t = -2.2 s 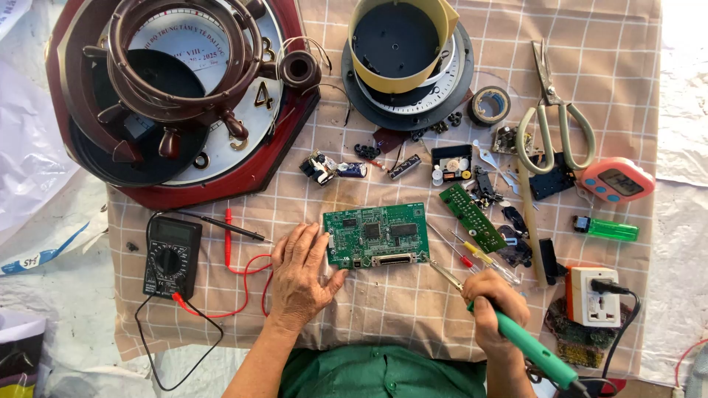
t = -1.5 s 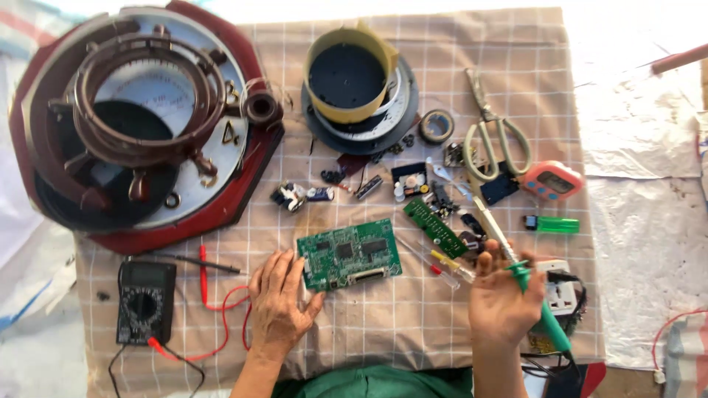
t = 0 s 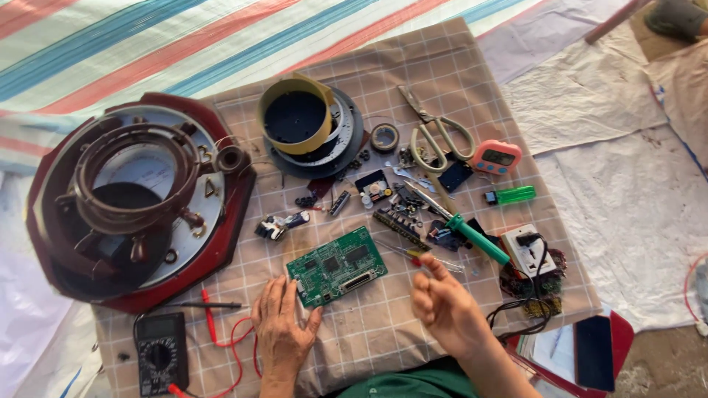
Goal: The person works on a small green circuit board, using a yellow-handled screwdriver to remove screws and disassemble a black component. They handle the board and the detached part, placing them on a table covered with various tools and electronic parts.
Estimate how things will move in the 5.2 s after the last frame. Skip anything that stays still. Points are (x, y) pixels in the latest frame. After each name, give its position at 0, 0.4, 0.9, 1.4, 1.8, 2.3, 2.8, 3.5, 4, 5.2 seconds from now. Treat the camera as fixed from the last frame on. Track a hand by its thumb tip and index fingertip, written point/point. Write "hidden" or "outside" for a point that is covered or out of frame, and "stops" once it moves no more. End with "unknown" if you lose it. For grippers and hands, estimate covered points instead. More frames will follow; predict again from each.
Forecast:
large green circuit board: (337, 266) (337, 266) (337, 266) (337, 266) (337, 266) (337, 266) (337, 266) (337, 266) (341, 268) (288, 255)
small narrow green circuit board: (400, 230) (400, 230) (400, 230) (400, 230) (400, 230) (400, 230) (404, 231) (413, 256) (426, 279) (363, 287)
left hand: (319, 307)/(294, 282) (315, 309)/(290, 284) (306, 319)/(276, 290) (316, 316)/(290, 286) (319, 312)/(289, 275) (312, 320)/(286, 286) (320, 316)/(303, 289) (325, 314)/(304, 281) (340, 304)/(319, 250) (284, 289)/(270, 253)
right hand: (428, 285)/(425, 260) (405, 307)/(396, 303) (381, 267)/(373, 261) (409, 265)/(399, 269) (387, 275)/(378, 270) (416, 275)/(409, 272) (426, 261)/(426, 242) (429, 265)/(422, 253) (442, 289)/(438, 278) (375, 302)/(369, 268)

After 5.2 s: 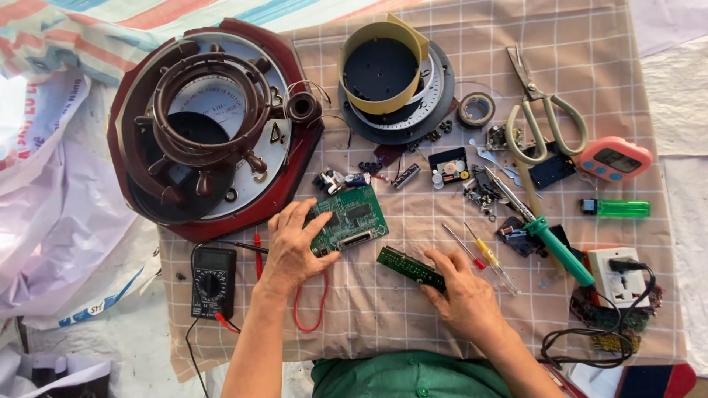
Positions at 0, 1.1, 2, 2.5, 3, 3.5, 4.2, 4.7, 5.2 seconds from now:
yellow-handled screwdriver: (489, 255) (489, 255) (498, 273) (472, 280) (462, 275) (459, 277) (452, 274) (442, 261) (464, 260)
left hand: (335, 254)/(327, 216) (384, 283)/(386, 260) (399, 287)/(393, 264) (394, 284)/(392, 264) (395, 285)/(391, 265) (394, 285)/(390, 266) (393, 288)/(390, 267) (403, 291)/(392, 258) (436, 282)/(420, 259)
right hand: (425, 289)/(426, 252) (461, 293)/(469, 259) (533, 288)/(542, 270) (495, 294)/(499, 283) (481, 289)/(485, 281) (480, 287)/(485, 280) (479, 290)/(473, 279) (476, 271)/(461, 265) (470, 265)/(457, 266)

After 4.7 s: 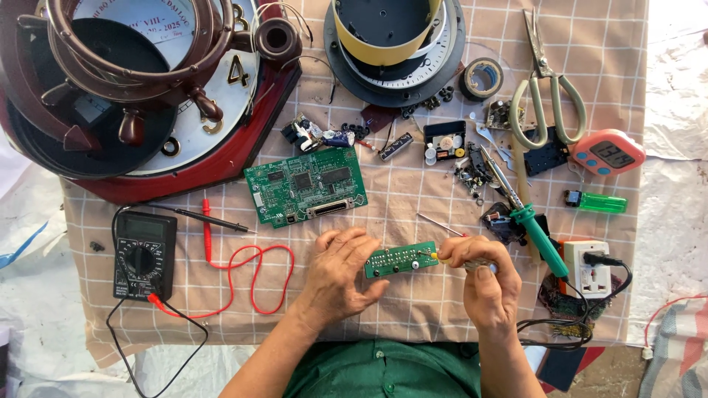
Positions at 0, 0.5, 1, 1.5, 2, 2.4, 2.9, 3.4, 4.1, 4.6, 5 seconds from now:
small narrow green circuit board: (400, 260) (409, 259) (408, 261) hidden hidden hidden hidden (427, 283) (403, 277) (388, 273) (407, 268)
yellow-handled screwdriver: (451, 259) (479, 262) (468, 266) hidden hidden hidden hidden hidden hidden hidden hidden
left hand: (387, 281)/(378, 243) (421, 271)/(406, 244) (424, 273)/(414, 247) (444, 257)/(443, 254) (444, 254)/(440, 251) (439, 253)/(423, 257) (438, 265)/(426, 266) (442, 268)/(452, 264) (402, 284)/(411, 264) (428, 284)/(435, 276) (440, 287)/(465, 281)
right hand: (483, 270)/(464, 260) (480, 264)/(461, 263) (461, 272)/(451, 277) (467, 265)/(469, 273) (490, 262)/(464, 259) (463, 264)/(448, 268) (459, 265)/(447, 270) (469, 271)/(461, 288) (459, 296)/(449, 297) (461, 284)/(449, 295) (463, 294)/(445, 289)

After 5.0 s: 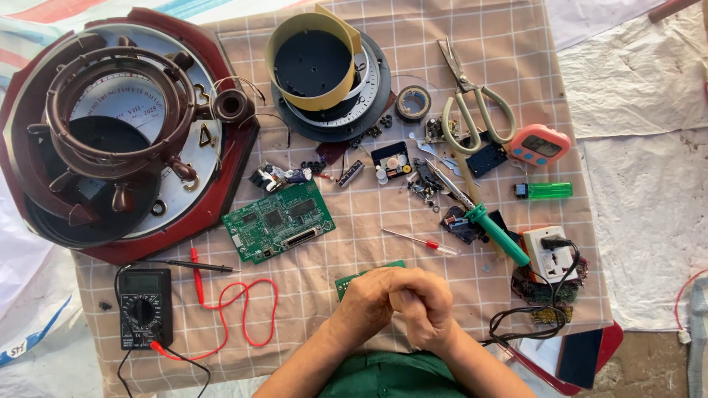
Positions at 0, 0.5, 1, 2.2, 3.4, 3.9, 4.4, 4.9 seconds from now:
small narrow green circuit board: (367, 277) (351, 284) (343, 282) (346, 279) (342, 270) (370, 277) stops
left hand: (401, 291)/(419, 280) (395, 290)/(402, 278) (401, 284)/(396, 287) (395, 281)/(406, 274) (403, 277)/(397, 283) (419, 289)/(404, 286) (422, 294)/(408, 285) (411, 293)/(395, 292)
right hand: (403, 290)/(388, 288) (390, 284)/(378, 289) (393, 275)/(382, 270) (393, 278)/(379, 279) (402, 256)/(385, 255) (416, 272)/(399, 266) (422, 271)/(409, 260) (407, 269)/(395, 266)

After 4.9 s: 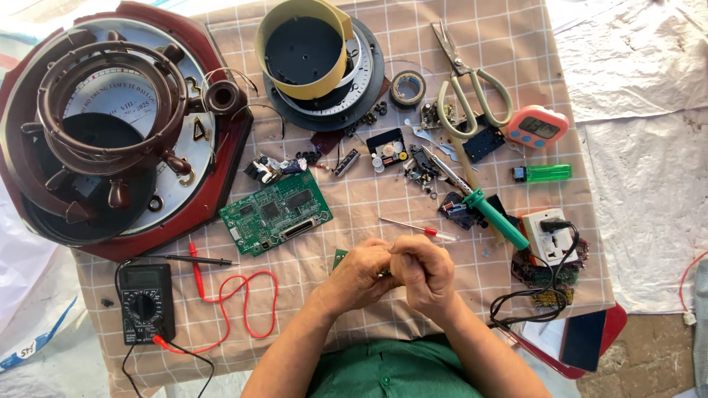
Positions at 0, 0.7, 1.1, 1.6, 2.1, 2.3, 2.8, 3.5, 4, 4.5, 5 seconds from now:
small narrow green circuit board: (365, 265) (366, 266) (360, 267) (362, 271) (359, 270) (358, 267) (371, 280) (364, 271) (370, 265) (362, 264) (363, 263)
yellow-handled screwdriver: hidden hidden (407, 264) (404, 267) (403, 270) (400, 273) (401, 269) (438, 269) (427, 270) (405, 270) (400, 267)
left hand: (409, 279)/(393, 279) (412, 282)/(401, 267) (402, 276)/(406, 267) (397, 281)/(399, 274) (394, 282)/(401, 269) (402, 292)/(389, 273) (391, 274)/(385, 263) (362, 268)/(366, 272) (366, 284)/(370, 256) (364, 275)/(356, 257) (366, 274)/(355, 264)
right hand: (403, 255)/(390, 252) (404, 265)/(395, 242) (392, 264)/(392, 247) (396, 271)/(395, 260) (401, 275)/(401, 256) (397, 277)/(397, 260) (410, 277)/(408, 261) (451, 272)/(456, 261) (439, 275)/(444, 264) (416, 278)/(421, 269) (412, 274)/(418, 267)

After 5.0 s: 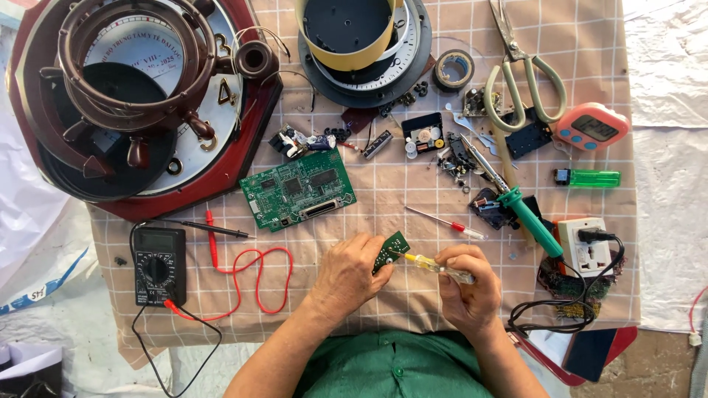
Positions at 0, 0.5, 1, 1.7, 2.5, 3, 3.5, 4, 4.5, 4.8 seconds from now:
yellow-handled screwdriver: (431, 264) (429, 261) (411, 261) (401, 261) (412, 259) (418, 256) (446, 254) stops
left hand: (388, 264)/(379, 253) (389, 266)/(378, 255) (392, 268)/(385, 258) (393, 272)/(393, 240) (415, 267)/(418, 260) (419, 271)/(418, 251) (397, 255)/(394, 259) (397, 257)/(393, 257) (395, 254)/(385, 258) (396, 248)/(389, 257)
right hand: (444, 273)/(452, 266) (441, 268)/(433, 257) (418, 264)/(413, 243) (427, 273)/(412, 280) (424, 260)/(410, 256) (439, 250)/(434, 250) (474, 247)/(477, 251) (465, 246)/(466, 250) stops

